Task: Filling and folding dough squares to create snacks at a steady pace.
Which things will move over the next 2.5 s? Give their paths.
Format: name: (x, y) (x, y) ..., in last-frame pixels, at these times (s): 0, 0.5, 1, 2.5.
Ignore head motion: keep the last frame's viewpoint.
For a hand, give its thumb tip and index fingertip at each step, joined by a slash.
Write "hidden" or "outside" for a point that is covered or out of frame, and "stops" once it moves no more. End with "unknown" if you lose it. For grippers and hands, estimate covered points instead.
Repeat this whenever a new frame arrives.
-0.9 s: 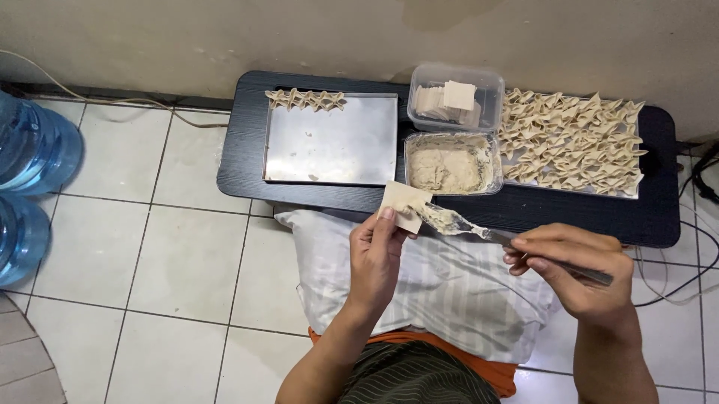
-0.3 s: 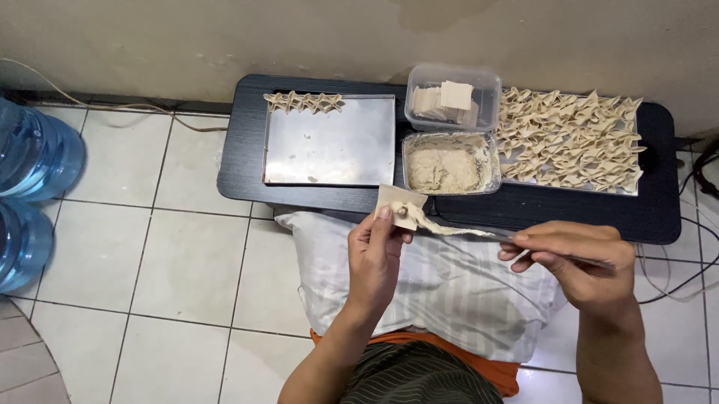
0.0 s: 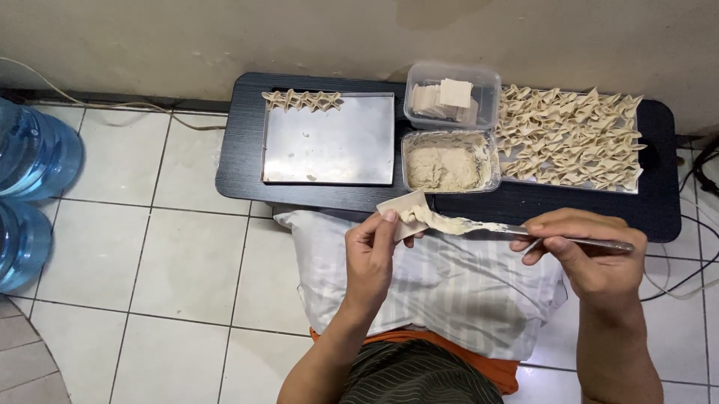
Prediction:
metal fork: (526, 232) (506, 242) (520, 242) (495, 178)
left hand: (393, 216)/(414, 229) (386, 212)/(409, 223) (386, 216)/(407, 230) (376, 212)/(393, 216)
right hand: (546, 242)/(537, 231) (530, 262)/(521, 252) (539, 262)/(530, 255) (506, 177)/(496, 173)

